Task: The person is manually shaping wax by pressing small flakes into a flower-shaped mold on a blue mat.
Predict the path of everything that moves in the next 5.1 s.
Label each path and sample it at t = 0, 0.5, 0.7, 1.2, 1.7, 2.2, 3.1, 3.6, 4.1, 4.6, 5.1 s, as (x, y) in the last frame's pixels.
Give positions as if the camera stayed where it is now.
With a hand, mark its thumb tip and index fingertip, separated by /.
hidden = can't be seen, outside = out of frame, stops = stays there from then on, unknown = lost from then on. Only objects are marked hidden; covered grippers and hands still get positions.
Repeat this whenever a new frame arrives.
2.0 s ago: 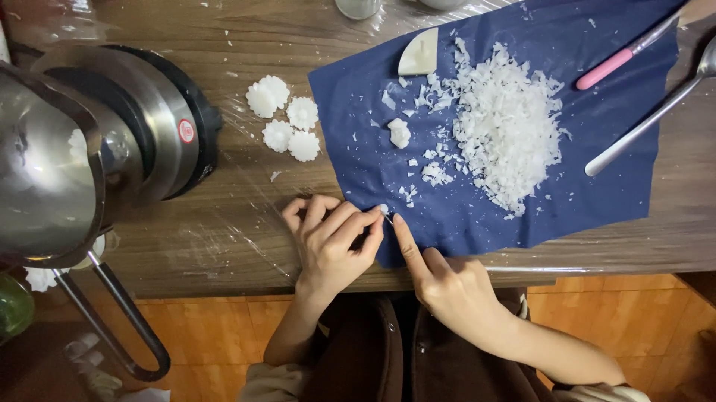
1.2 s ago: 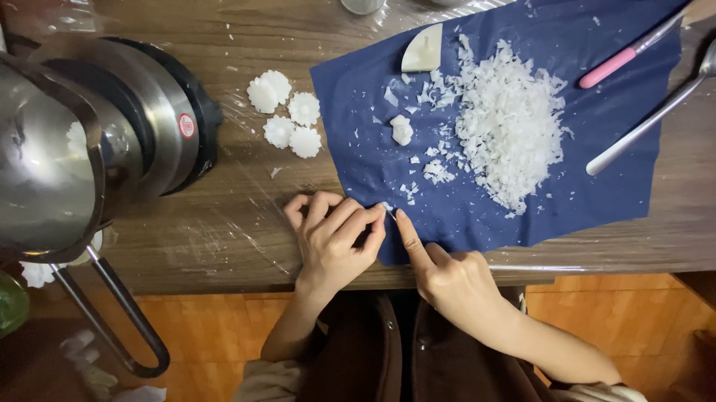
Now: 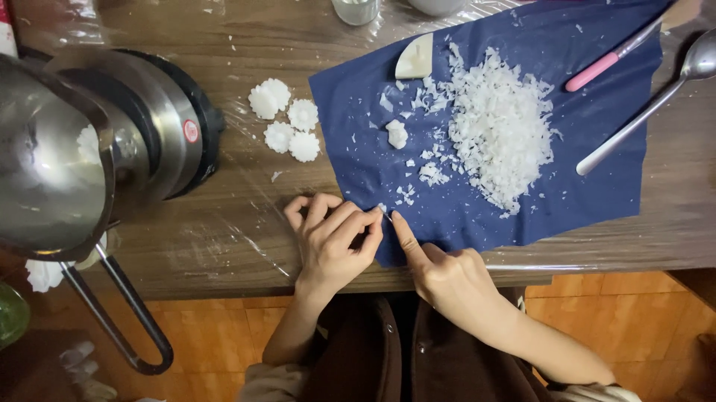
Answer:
small craft knife: (389, 218) (392, 214) (404, 208) (388, 220) (390, 220) (389, 218) (408, 202) (388, 217) (390, 216) (402, 208) (390, 218)
right hand: (425, 257)/(400, 218) (427, 248)/(402, 212) (437, 244)/(415, 210) (422, 259)/(400, 220) (430, 261)/(401, 219) (438, 250)/(396, 217) (448, 237)/(417, 204) (427, 253)/(397, 218) (435, 250)/(397, 215) (432, 245)/(411, 210) (429, 254)/(402, 218)

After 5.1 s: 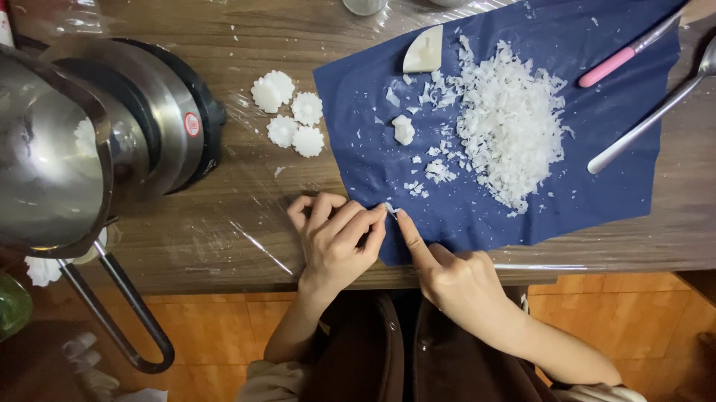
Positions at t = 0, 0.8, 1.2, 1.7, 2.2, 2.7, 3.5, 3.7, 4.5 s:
left hand: (381, 201)/(378, 220) (382, 200)/(379, 214) (382, 200)/(376, 223) (388, 211)/(385, 215) (386, 213)/(389, 207) (383, 211)/(382, 217) (382, 203)/(383, 217) (382, 202)/(382, 218) (387, 210)/(388, 202)

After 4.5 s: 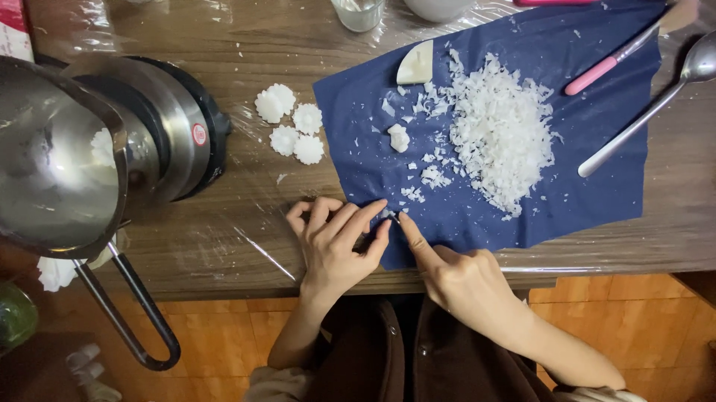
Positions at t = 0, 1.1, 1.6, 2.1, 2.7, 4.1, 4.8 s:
left hand: (385, 214)/(385, 205) (383, 211)/(381, 210) (386, 209)/(385, 208) (384, 208)/(386, 213) (387, 208)/(389, 209) (384, 208)/(383, 221) (382, 208)/(379, 231)

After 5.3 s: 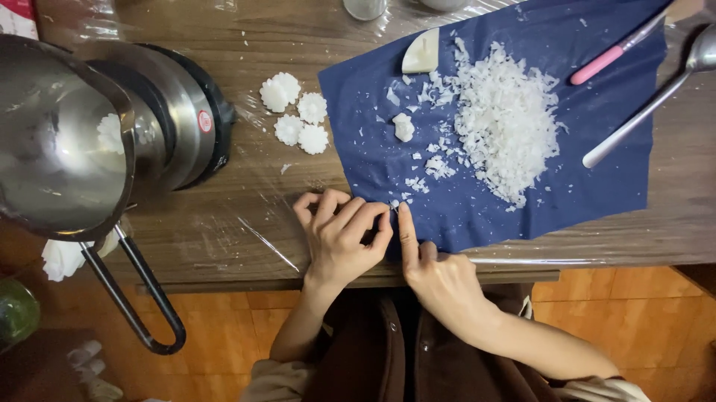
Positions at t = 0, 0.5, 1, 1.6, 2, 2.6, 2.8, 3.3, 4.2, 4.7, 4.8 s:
small craft knife: (398, 210) (409, 207) (413, 213) (403, 214) (404, 210) (404, 213) (403, 213) (402, 210) (414, 207) (401, 211) (400, 210)
left hand: (384, 205)/(381, 215) (394, 207)/(389, 200) (394, 197)/(394, 200) (389, 197)/(388, 201) (384, 194)/(391, 202) (388, 193)/(384, 215) (388, 193)/(386, 211) (397, 203)/(391, 204) (385, 204)/(389, 207) (387, 195)/(390, 200) (385, 196)/(390, 200)
right hand: (439, 248)/(403, 211) (439, 250)/(416, 207) (439, 250)/(420, 211) (432, 246)/(411, 211) (438, 245)/(412, 208) (441, 255)/(415, 211) (456, 253)/(412, 212) (456, 250)/(412, 209) (447, 243)/(426, 204) (432, 249)/(410, 209) (431, 245)/(409, 208)

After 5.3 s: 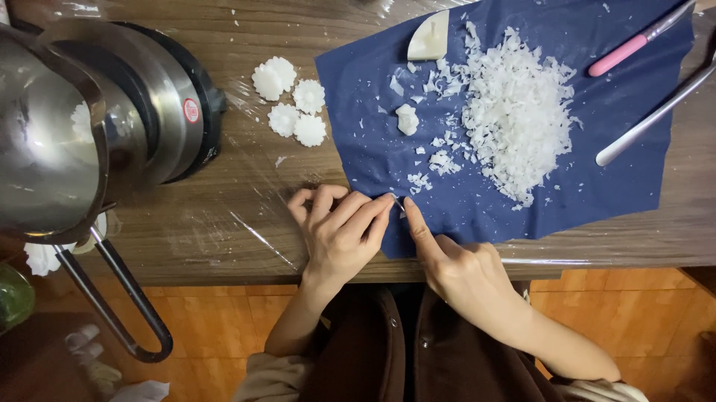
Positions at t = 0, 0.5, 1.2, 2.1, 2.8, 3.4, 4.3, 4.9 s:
small craft knife: (401, 205) (400, 205) (399, 209) (401, 208) (399, 203) (401, 228) (451, 214) (468, 199)
left hand: (387, 191)/(390, 201) (387, 191)/(391, 202) (384, 191)/(391, 203) (392, 192)/(385, 213) (388, 198)/(388, 208) (386, 196)/(387, 195) (453, 198)/(449, 192) (434, 155)/(447, 166)
right hand: (430, 243)/(411, 205) (430, 241)/(409, 204) (447, 243)/(408, 208) (444, 244)/(407, 208) (447, 240)/(406, 201) (437, 265)/(403, 237) (477, 245)/(451, 218) (435, 257)/(424, 219)

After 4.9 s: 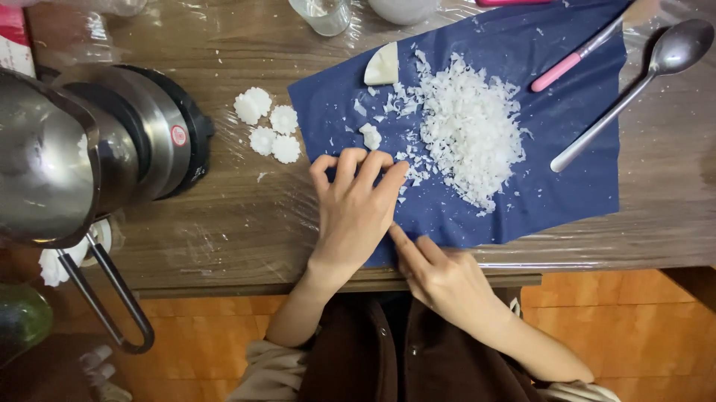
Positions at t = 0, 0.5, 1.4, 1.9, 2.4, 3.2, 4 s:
small craft knife: (428, 205) (441, 193) (383, 172) (392, 165) (369, 168) (376, 200) (373, 192)
small white wax piece: hidden (376, 176) (333, 183) (318, 191) (316, 189) (350, 182) (355, 179)
left hand: (392, 166)/(402, 175) (373, 177)/(373, 174) (335, 190)/(335, 186) (321, 196)/(318, 195) (320, 190)/(318, 180) (355, 186)/(351, 173) (348, 183)/(354, 176)
right hand: (407, 262)/(393, 225) (453, 233)/(443, 195) (408, 210)/(382, 187) (412, 202)/(390, 178) (394, 216)/(368, 182) (399, 234)/(377, 208) (432, 230)/(381, 200)

